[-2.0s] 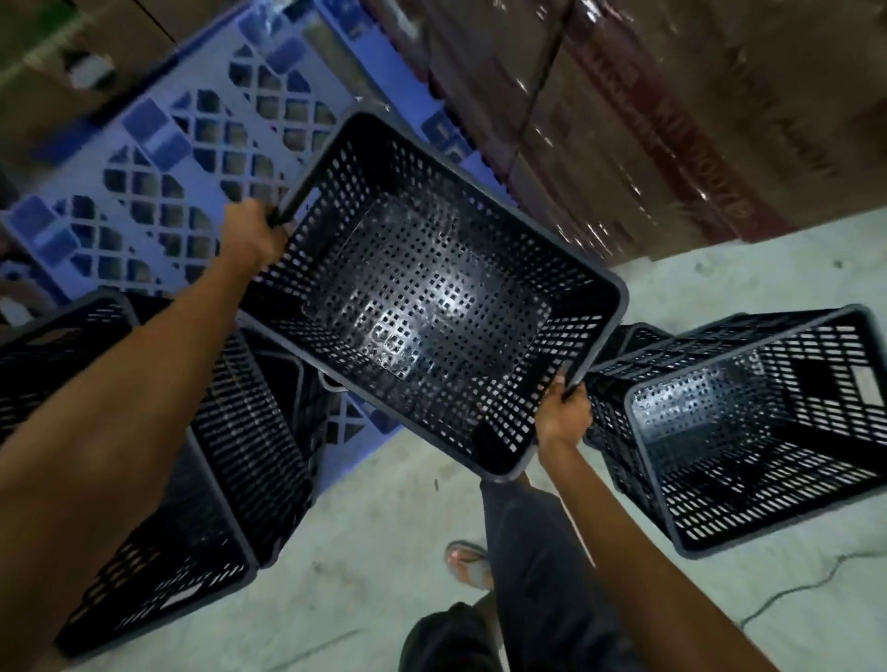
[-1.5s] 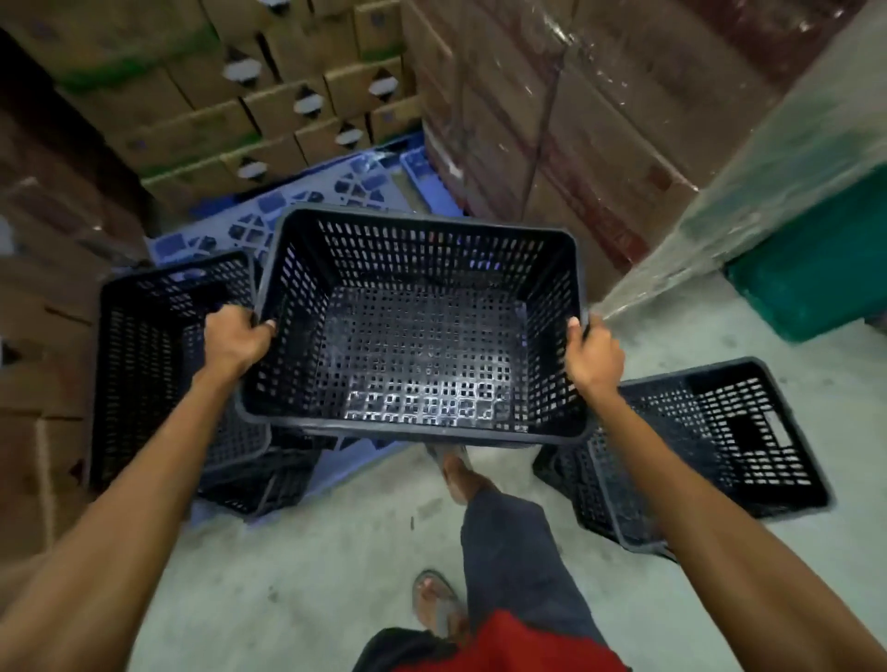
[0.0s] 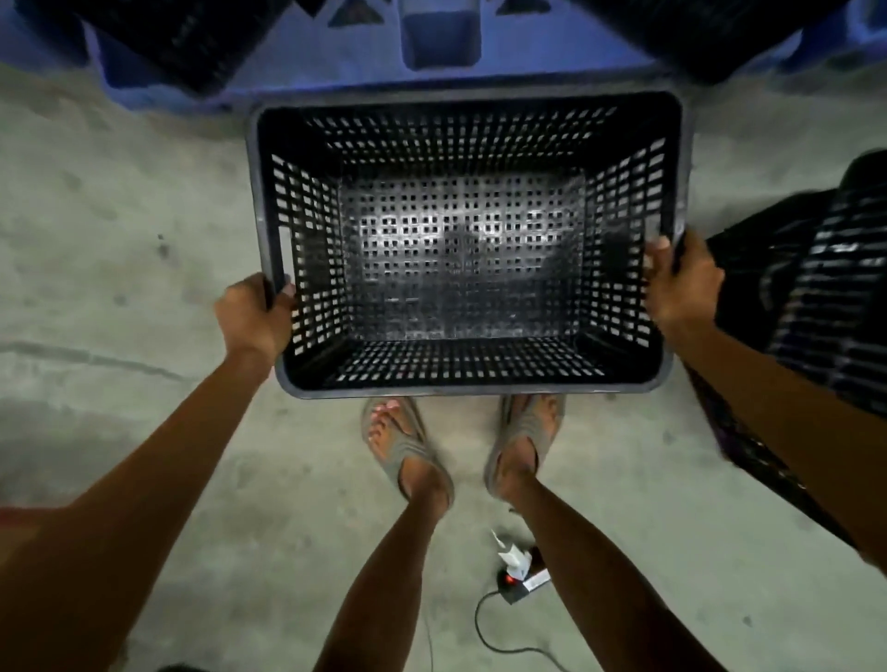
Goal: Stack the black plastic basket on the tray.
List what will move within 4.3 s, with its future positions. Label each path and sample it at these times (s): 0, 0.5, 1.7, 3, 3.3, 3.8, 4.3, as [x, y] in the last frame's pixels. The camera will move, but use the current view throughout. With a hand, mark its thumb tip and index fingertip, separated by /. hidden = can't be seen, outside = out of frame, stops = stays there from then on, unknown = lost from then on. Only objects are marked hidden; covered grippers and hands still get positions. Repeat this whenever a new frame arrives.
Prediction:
black plastic basket: outside outside outside outside hidden hidden [464, 435]
left hand: [291, 285]/[283, 295] [313, 361]/[294, 323] unknown
right hand: [666, 236]/[667, 242] [660, 298]/[684, 252] unknown

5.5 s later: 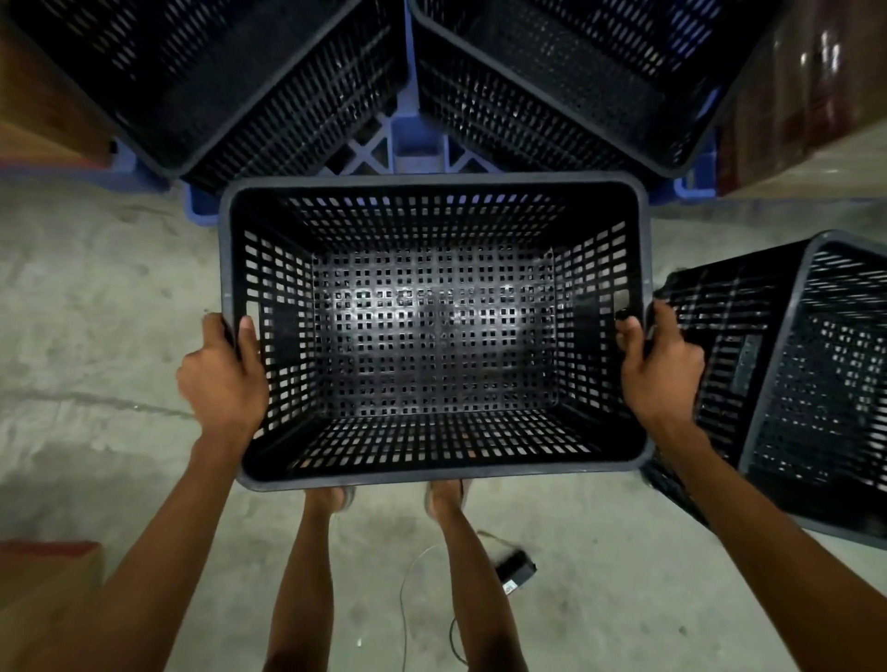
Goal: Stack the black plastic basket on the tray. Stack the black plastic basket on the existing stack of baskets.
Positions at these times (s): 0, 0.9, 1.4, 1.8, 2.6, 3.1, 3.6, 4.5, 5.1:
black plastic basket: [437, 333] [430, 320] [422, 315] [429, 325] stops
black plastic basket: [589, 69] [589, 69] [589, 69] [589, 69] [589, 69] [589, 69] [582, 38] outside [283, 177]
left hand: [240, 316]/[226, 338] [232, 310]/[219, 337] [236, 311]/[218, 320] [264, 344]/[211, 290] [297, 320]/[245, 264] outside outside unknown
right hand: [638, 316]/[644, 310] [628, 318]/[639, 308] [624, 318]/[634, 302] [611, 325]/[644, 270] [594, 301]/[647, 238] [719, 98]/[789, 57] [696, 121]/[758, 98] unknown

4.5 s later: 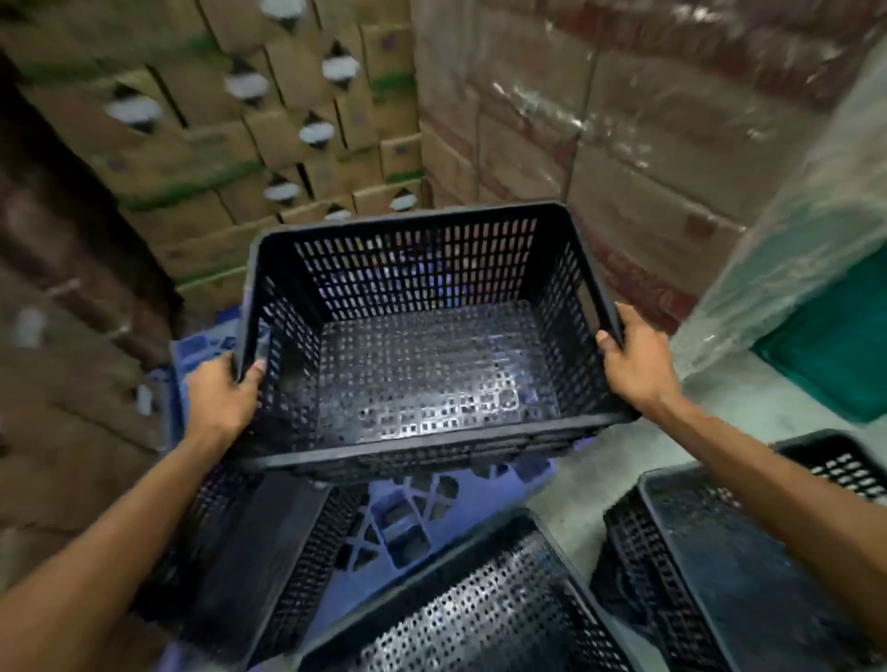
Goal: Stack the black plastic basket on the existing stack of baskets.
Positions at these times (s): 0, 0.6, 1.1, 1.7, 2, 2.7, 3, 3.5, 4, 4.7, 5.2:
black plastic basket: [430, 346] outside outside outside outside outside outside stops
left hand: [260, 359]/[250, 379] outside outside outside outside outside outside outside outside outside outside
right hand: [602, 334]/[607, 309] [664, 609]/[652, 545] outside/[718, 667] [688, 651]/[677, 602] [675, 635]/[664, 585] [670, 644]/[666, 592] [662, 626]/[640, 558] [629, 609]/[611, 547] [631, 666]/[623, 573] outside outside/[59, 651]

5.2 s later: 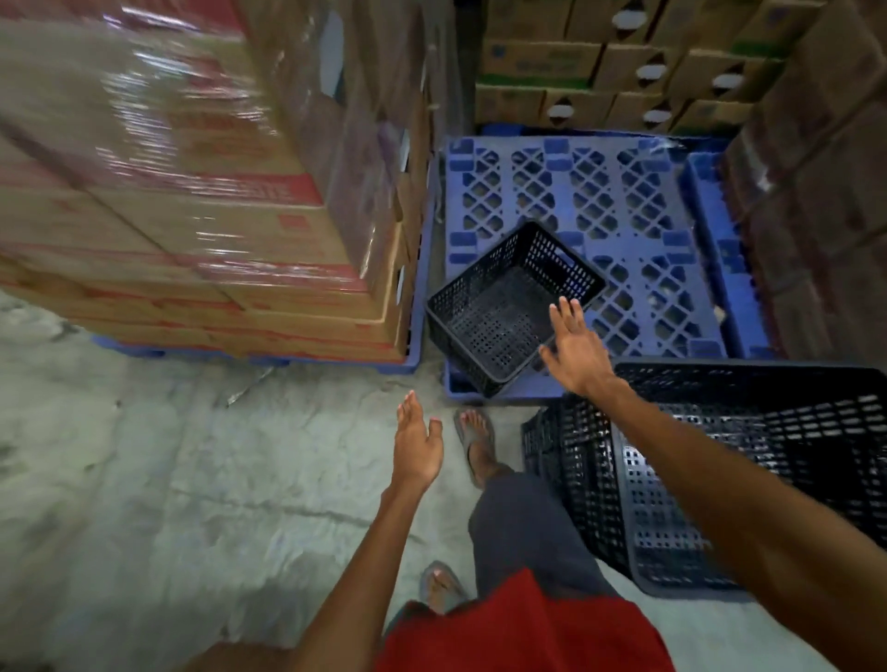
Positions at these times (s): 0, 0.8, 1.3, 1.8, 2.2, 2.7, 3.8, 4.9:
black plastic basket: [513, 308] [510, 300] [517, 299] [584, 178] [762, 216] [824, 420] [764, 432] [752, 390]
left hand: [432, 417]/[409, 392] [466, 340]/[450, 357] [461, 331]/[457, 328] [438, 182]/[430, 203] [552, 130]/[521, 175] [752, 387]/[714, 428] [748, 452]/[715, 487] [770, 452]/[707, 437]
right hand: [543, 343]/[560, 303] [562, 257]/[576, 239] [588, 244]/[591, 246] [787, 114]/[796, 135] outside outside outside outside

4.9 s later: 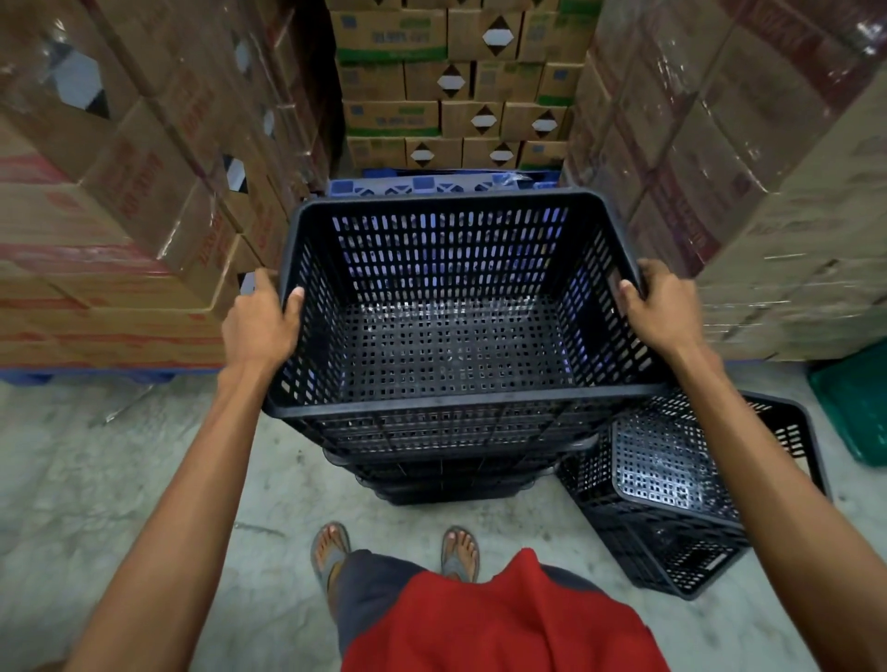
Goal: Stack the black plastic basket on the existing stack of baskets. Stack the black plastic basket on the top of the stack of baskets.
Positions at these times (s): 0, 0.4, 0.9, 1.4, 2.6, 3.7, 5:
black plastic basket: [464, 319] [457, 347] stops
black plastic basket: [700, 464] [700, 464] [700, 464] [700, 464] [706, 450] [797, 425] [592, 109]
left hand: [297, 288]/[270, 288] [321, 317]/[292, 259] [306, 309]/[288, 254] [375, 261]/[362, 219] [676, 462]/[656, 439] [700, 365]/[676, 370] outside
right hand: [625, 281]/[640, 274] [598, 304]/[630, 249] [590, 296]/[629, 248] [635, 299]/[660, 263] [856, 511]/[875, 497] outside outside

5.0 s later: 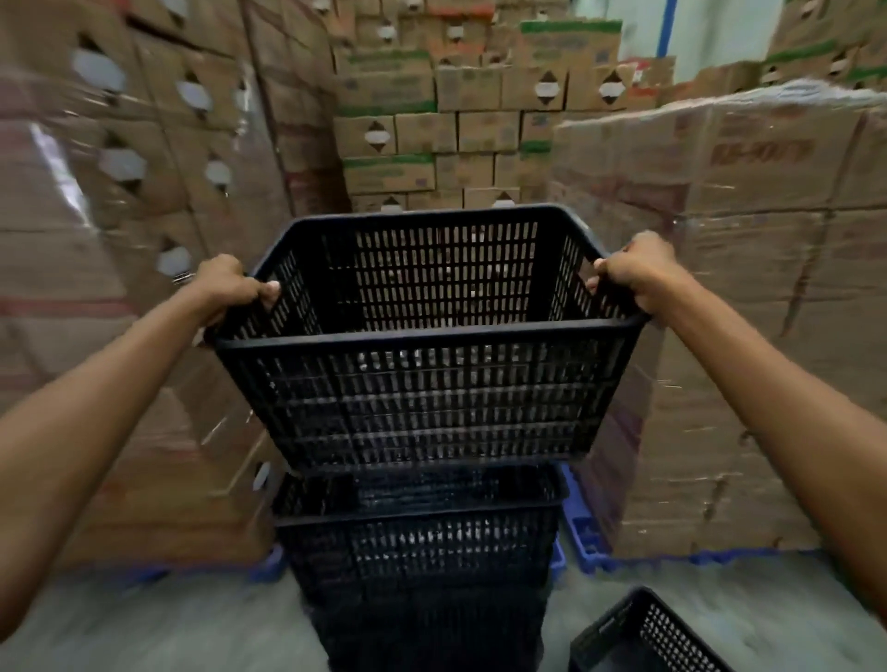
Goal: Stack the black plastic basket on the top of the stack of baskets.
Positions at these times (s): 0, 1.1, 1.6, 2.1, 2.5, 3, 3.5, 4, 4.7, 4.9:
black plastic basket: [432, 333] [400, 381] [400, 378] [392, 366] [392, 366] [392, 366] [392, 366] [392, 366] hidden hidden
black plastic basket: [649, 644] [649, 644] [649, 644] [649, 644] [649, 644] [649, 644] [649, 644] [649, 644] outside outside
left hand: [285, 290]/[247, 303] [275, 333]/[245, 346] [283, 334]/[267, 300] [285, 345]/[277, 302] [262, 335]/[276, 300] [273, 337]/[272, 298] [573, 255]/[577, 226] [707, 507]/[693, 497] [605, 633]/[588, 607] [606, 633]/[593, 626]
right hand: [591, 275]/[603, 273] [553, 313]/[554, 325] [519, 323]/[534, 280] [520, 326]/[542, 283] [512, 326]/[534, 287] [518, 323]/[542, 287] [663, 342]/[692, 336] [797, 582]/[825, 595] outside outside

